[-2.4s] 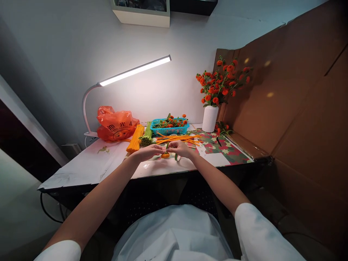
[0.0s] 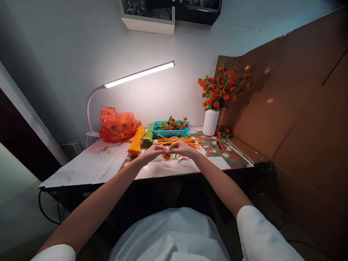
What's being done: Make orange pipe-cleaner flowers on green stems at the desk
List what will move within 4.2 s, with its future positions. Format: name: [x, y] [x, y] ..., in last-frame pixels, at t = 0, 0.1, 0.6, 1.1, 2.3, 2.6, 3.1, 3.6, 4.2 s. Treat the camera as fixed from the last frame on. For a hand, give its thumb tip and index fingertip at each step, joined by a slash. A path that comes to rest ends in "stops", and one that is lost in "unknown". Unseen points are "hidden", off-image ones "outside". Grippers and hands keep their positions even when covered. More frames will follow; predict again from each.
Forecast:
green floral tape roll: [176, 155] [176, 155] [178, 157] [179, 158] [177, 159] [177, 158] [179, 160] [178, 159] [188, 153]
right hand: [166, 154]/[170, 153] [166, 152]/[171, 153] [166, 150]/[172, 152] [168, 152]/[171, 153] [165, 152]/[168, 154] [168, 147]/[170, 150] [169, 151]/[171, 152] [170, 150]/[171, 150] [188, 152]/[182, 154]

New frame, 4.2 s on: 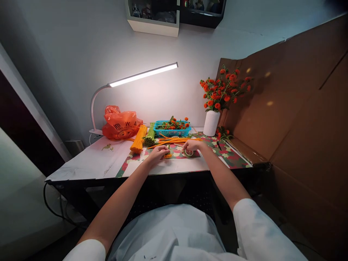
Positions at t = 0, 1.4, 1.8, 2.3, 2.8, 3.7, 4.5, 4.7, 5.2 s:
right hand: [188, 152]/[183, 153] [170, 149]/[167, 149] [168, 149]/[170, 149] [168, 150]/[169, 152] [169, 150]/[170, 152] [169, 150]/[170, 151] [169, 152]/[169, 155] [168, 150]/[170, 154] [170, 148]/[169, 148]

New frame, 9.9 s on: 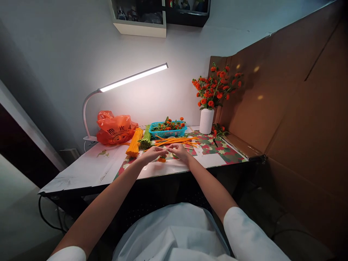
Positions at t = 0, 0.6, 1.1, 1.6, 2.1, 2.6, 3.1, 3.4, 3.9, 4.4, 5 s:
orange pipe-cleaner flower with green stem: [162, 158] [160, 158] [160, 161] [157, 159] [159, 131] [169, 148] [168, 146] [170, 149] [168, 146] [168, 153] [168, 150]
left hand: [169, 152]/[168, 155] [169, 152]/[168, 156] [167, 152]/[164, 156] [166, 153]/[162, 157] [166, 124]/[163, 129] [167, 138]/[170, 141] [168, 141]/[168, 143] [167, 141]/[167, 143] [167, 141]/[166, 143] [167, 144]/[166, 145] [169, 144]/[166, 146]
right hand: [166, 149]/[167, 151] [166, 149]/[167, 150] [165, 151]/[166, 153] [164, 153]/[166, 155] [165, 155]/[163, 150] [170, 141]/[164, 144] [166, 146]/[166, 149] [166, 147]/[167, 149] [166, 147]/[167, 147] [165, 149]/[163, 151] [165, 150]/[167, 151]

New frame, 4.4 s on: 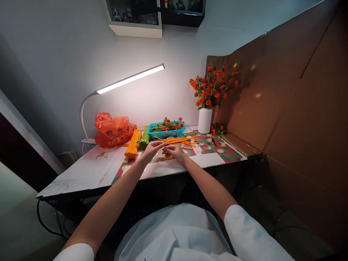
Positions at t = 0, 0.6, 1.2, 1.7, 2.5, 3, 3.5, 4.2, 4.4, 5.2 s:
orange pipe-cleaner flower with green stem: [166, 153] [166, 151] [166, 155] [165, 157] [160, 146] [152, 156] [129, 144] [129, 148] [149, 153] [159, 154]
left hand: [165, 144]/[165, 146] [167, 145]/[164, 146] [167, 144]/[164, 142] [167, 145]/[164, 141] [155, 136]/[152, 134] [147, 171]/[146, 175] [127, 147]/[123, 143] [131, 152]/[126, 148] [134, 150]/[130, 152] [151, 152]/[150, 153]
right hand: [163, 149]/[162, 152] [164, 151]/[165, 151] [164, 148]/[165, 153] [163, 150]/[164, 154] [174, 137]/[175, 145] [173, 138]/[176, 146] [173, 140]/[175, 148] [170, 143]/[173, 150] [161, 151]/[158, 149] [159, 151]/[159, 155]

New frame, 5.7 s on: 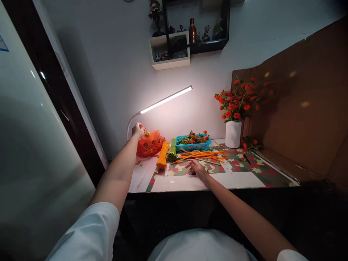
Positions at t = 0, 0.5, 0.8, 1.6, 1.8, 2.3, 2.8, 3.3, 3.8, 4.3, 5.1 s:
orange pipe cleaner: hidden hidden hidden hidden hidden hidden [188, 150] [193, 109] [205, 104] [219, 164] [226, 164]
orange pipe cleaner: hidden hidden hidden hidden hidden hidden [202, 151] [206, 118] [204, 136] [162, 172] [173, 173]
right hand: [188, 161]/[186, 160] [187, 162]/[185, 164] [186, 165]/[185, 163] [193, 156]/[192, 157] [197, 152]/[194, 152] [193, 156]/[190, 153] [192, 147]/[190, 148] [200, 109]/[200, 110] [197, 112]/[197, 116] [215, 162]/[219, 165] [200, 165]/[200, 168]

